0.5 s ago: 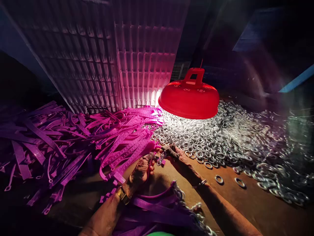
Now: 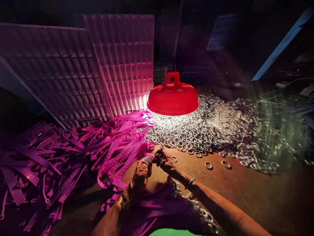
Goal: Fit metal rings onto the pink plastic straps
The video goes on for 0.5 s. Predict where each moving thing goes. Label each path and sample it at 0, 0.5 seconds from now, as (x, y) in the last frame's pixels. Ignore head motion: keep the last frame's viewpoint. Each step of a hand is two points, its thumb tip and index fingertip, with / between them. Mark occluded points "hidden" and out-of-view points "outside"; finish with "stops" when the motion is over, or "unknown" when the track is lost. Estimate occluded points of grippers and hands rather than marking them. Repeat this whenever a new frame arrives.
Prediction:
left hand: (151, 164)/(155, 169) (160, 166)/(158, 172)

